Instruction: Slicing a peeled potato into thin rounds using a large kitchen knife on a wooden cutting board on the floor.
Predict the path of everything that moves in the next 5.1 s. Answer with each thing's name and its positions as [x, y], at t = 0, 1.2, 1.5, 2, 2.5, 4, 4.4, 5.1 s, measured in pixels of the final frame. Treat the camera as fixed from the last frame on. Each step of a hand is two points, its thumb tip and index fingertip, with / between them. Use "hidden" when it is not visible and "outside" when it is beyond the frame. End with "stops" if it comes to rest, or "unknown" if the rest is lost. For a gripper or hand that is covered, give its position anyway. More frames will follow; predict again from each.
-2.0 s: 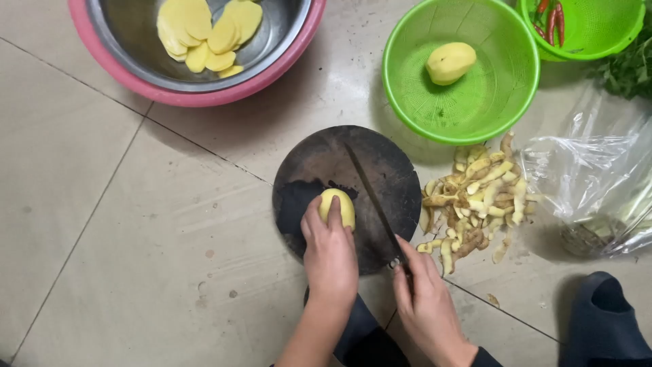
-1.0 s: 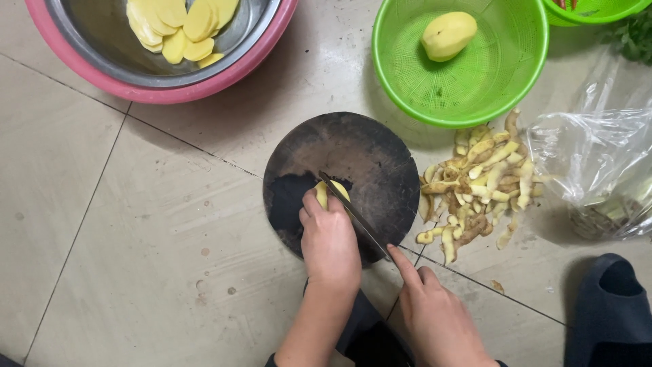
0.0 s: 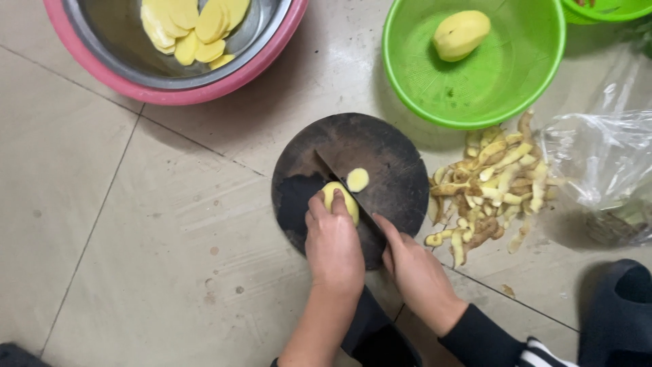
large kitchen knife: [354, 198] [366, 220] [349, 198] [364, 222] [364, 223] [365, 229] [362, 221] [354, 218]
right hand: [391, 256]/[376, 215] [401, 272]/[385, 234] [386, 251]/[372, 216] [407, 291]/[394, 246] [412, 291]/[395, 247] [415, 300]/[395, 254] [400, 275]/[384, 236] [392, 270]/[376, 231]

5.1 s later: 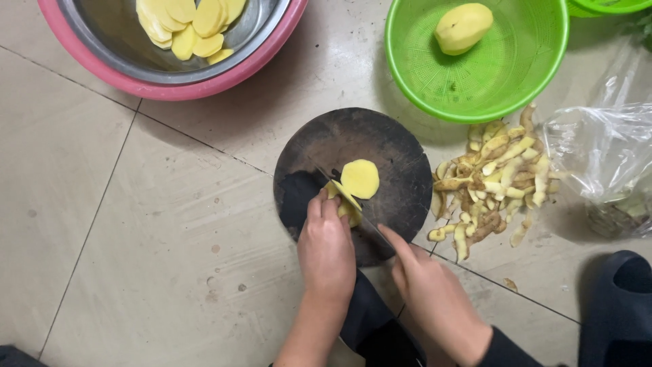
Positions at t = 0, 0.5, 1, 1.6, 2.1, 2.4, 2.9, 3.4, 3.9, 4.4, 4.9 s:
large kitchen knife: [360, 215] [369, 227] [365, 219] [348, 200] [362, 225] [369, 231] [367, 226] [348, 203] [352, 205] [368, 229] [364, 223]
left hand: [343, 220]/[334, 197] [339, 218]/[333, 201] [343, 219]/[335, 198] [339, 219]/[336, 199] [328, 226]/[331, 207] [325, 229]/[330, 207] [326, 227]/[330, 204] stops
right hand: [399, 267]/[382, 227] [417, 297]/[398, 251] [409, 277]/[390, 239] [388, 248]/[373, 215] [413, 289]/[396, 247] [418, 297]/[400, 252] [412, 285]/[395, 246] [387, 251]/[371, 219] [398, 262]/[380, 224] [417, 293]/[397, 251] [413, 285]/[391, 243]

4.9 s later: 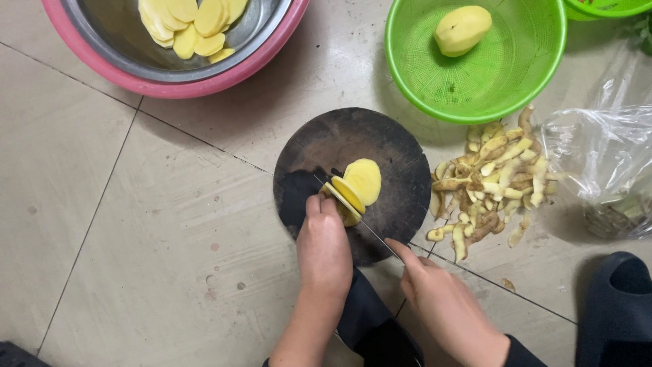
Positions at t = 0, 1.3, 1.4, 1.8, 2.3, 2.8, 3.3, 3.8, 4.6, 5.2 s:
large kitchen knife: [364, 222] [364, 231] [365, 231] [366, 232] [353, 222] [343, 206] [352, 215] [364, 228] [366, 230] [368, 232]
left hand: [330, 225]/[329, 199] [330, 219]/[329, 209] [330, 220]/[330, 208] [331, 219]/[331, 209] [337, 221]/[330, 208] [334, 217]/[329, 202] [331, 211]/[321, 192] [357, 197]/[337, 176] [352, 209]/[343, 188] [360, 201]/[345, 185]
right hand: [411, 283]/[390, 242] [411, 290]/[393, 249] [411, 292]/[394, 251] [413, 291]/[394, 251] [394, 271]/[377, 235] [380, 253]/[365, 222] [392, 260]/[377, 227] [403, 272]/[389, 241] stops

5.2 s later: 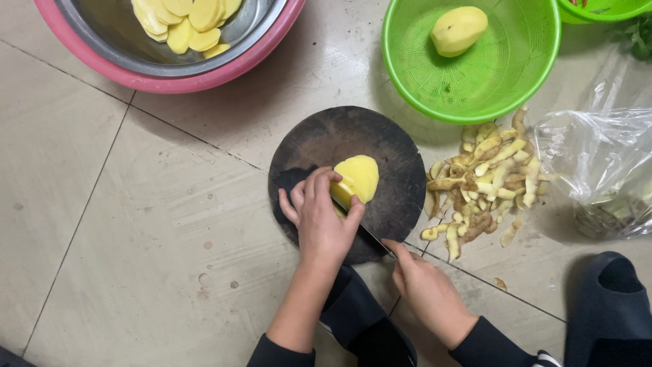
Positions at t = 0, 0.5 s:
left hand: [356, 200]/[340, 184] [354, 202]/[343, 171]

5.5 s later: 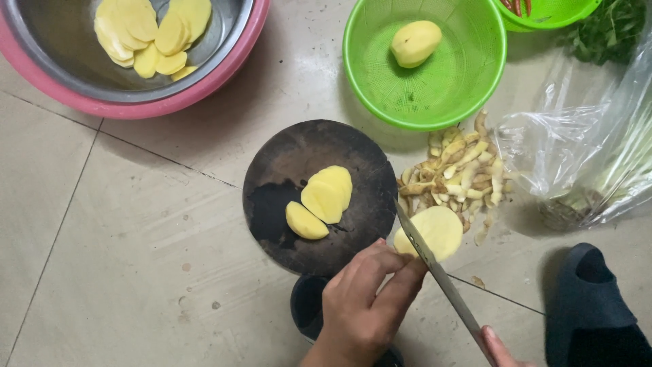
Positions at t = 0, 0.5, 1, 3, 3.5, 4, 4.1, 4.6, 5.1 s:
large kitchen knife: hidden hidden [521, 260] [500, 267] [514, 265] [430, 274] [386, 274] [336, 249] [339, 254]
thin potato slice: [431, 233] [431, 236] [436, 239] [432, 243] [326, 199] [332, 196] stops
left hand: [410, 264]/[418, 256] [419, 255]/[414, 248] [410, 246]/[413, 239] [416, 239]/[421, 234] [309, 199]/[314, 192] [271, 195]/[270, 176] [272, 216]/[265, 198] [298, 227]/[282, 212] [299, 225]/[283, 211]

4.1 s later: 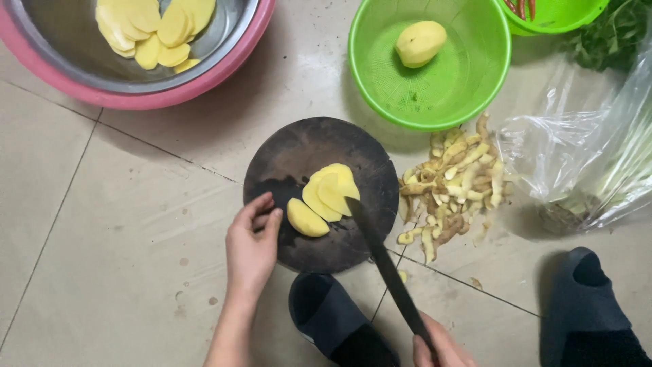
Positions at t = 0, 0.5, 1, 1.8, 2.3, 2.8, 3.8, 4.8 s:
large kitchen knife: [389, 273] [340, 246] [343, 252] [343, 248] [337, 242] [324, 223] [337, 243] [338, 242]
left hand: [279, 211]/[271, 194] [304, 224]/[288, 208] stops
right hand: [421, 341]/[415, 315] [382, 303]/[370, 262] [388, 312]/[374, 268] [388, 303]/[376, 267] [375, 294]/[367, 261] [358, 270]/[348, 243] [379, 298]/[368, 265] [378, 300]/[367, 269]

